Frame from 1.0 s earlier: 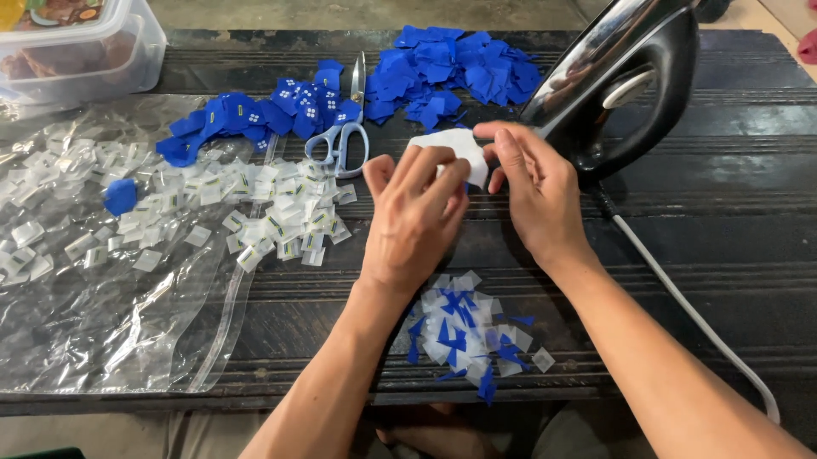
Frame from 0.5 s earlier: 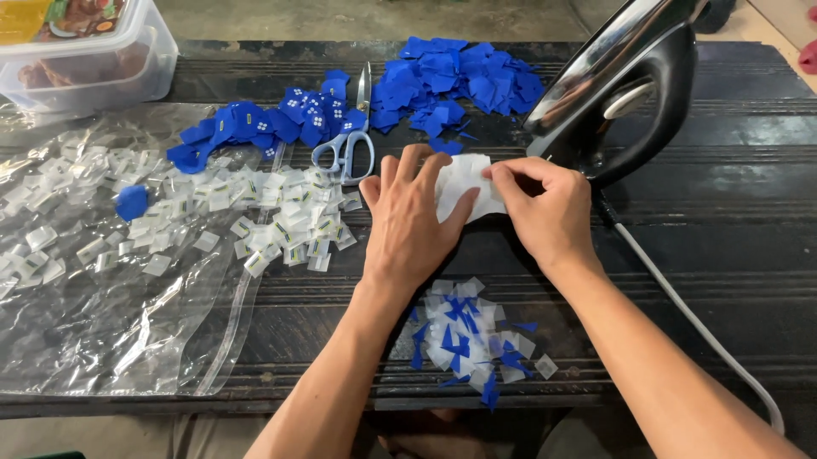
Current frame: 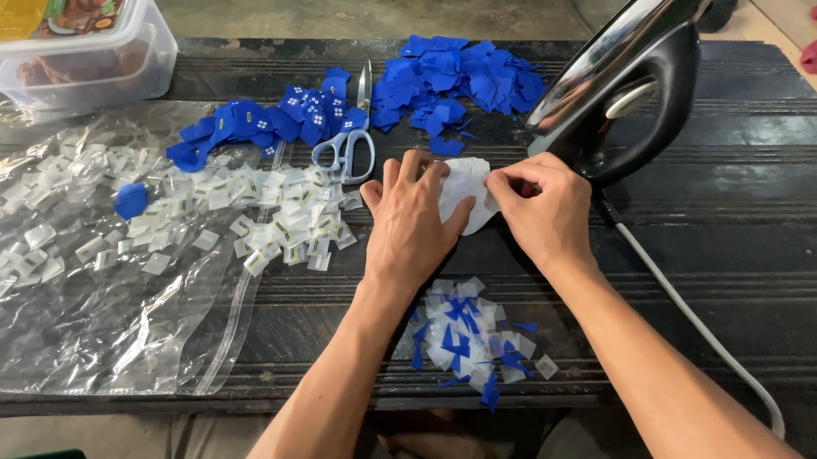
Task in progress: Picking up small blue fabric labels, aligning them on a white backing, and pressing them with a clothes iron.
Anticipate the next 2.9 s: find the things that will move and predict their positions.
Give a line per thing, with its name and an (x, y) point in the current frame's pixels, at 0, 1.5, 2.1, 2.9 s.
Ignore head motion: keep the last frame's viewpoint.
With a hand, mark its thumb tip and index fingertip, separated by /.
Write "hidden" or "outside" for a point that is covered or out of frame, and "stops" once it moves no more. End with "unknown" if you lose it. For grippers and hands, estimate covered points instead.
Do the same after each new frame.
black and chrome clothes iron: (620, 97) (625, 76) (558, 116) (595, 183)
right hand: (497, 174)/(493, 176) (657, 73)/(663, 102) (567, 46)/(600, 77) (537, 127)/(575, 140)

